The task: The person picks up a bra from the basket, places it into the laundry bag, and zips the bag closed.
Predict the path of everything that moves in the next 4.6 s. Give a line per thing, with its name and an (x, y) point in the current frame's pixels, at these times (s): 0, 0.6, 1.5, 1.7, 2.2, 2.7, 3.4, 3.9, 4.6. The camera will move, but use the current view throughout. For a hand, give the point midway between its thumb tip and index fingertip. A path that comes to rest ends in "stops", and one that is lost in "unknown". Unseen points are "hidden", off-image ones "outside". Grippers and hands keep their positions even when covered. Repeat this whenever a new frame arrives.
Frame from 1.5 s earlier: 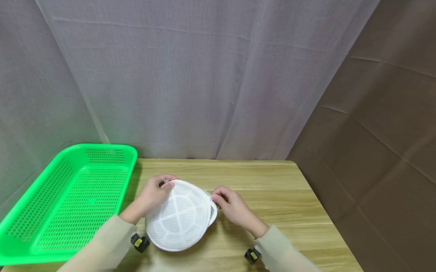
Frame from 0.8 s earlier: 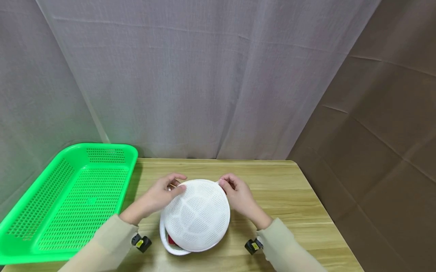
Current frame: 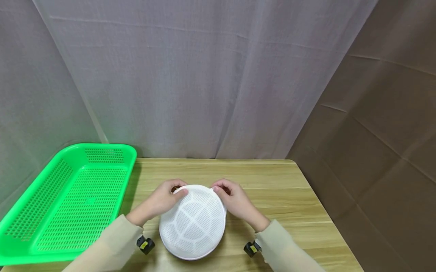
white mesh laundry bag: (193, 222) (187, 221) (184, 217) (184, 216) (183, 214) (185, 214) (189, 226) (186, 226) (184, 224)
left hand: (196, 190) (192, 186) (187, 183) (186, 182) (182, 181) (189, 180) (202, 186) (200, 188) (195, 187)

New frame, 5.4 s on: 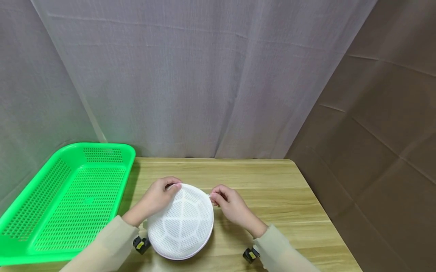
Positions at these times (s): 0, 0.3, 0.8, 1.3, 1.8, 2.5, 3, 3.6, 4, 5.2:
white mesh laundry bag: (181, 222) (180, 222) (180, 216) (182, 218) (181, 226) (181, 230) (182, 233) (181, 233) (180, 231) (179, 222)
left hand: (190, 185) (189, 185) (183, 180) (194, 181) (204, 191) (198, 196) (202, 199) (200, 198) (196, 195) (188, 186)
right hand: (219, 196) (220, 196) (222, 196) (219, 192) (214, 194) (211, 200) stops

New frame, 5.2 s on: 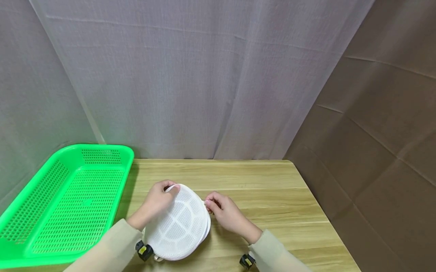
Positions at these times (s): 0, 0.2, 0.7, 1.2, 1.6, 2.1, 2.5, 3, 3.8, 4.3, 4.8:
white mesh laundry bag: (178, 224) (178, 223) (181, 226) (181, 232) (180, 232) (179, 231) (178, 230) (178, 227) (179, 234) (177, 233) (176, 230)
left hand: (187, 187) (185, 186) (200, 187) (203, 198) (201, 196) (197, 193) (195, 192) (190, 189) (202, 197) (198, 195) (193, 191)

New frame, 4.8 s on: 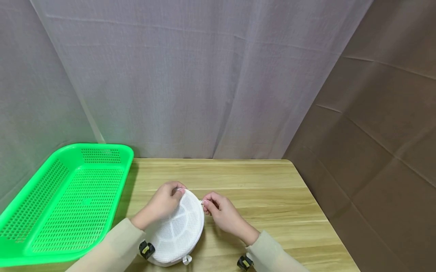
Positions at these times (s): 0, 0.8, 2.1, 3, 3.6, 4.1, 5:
left hand: (192, 190) (203, 198) (202, 199) (189, 190) (199, 193) (199, 196) (192, 192)

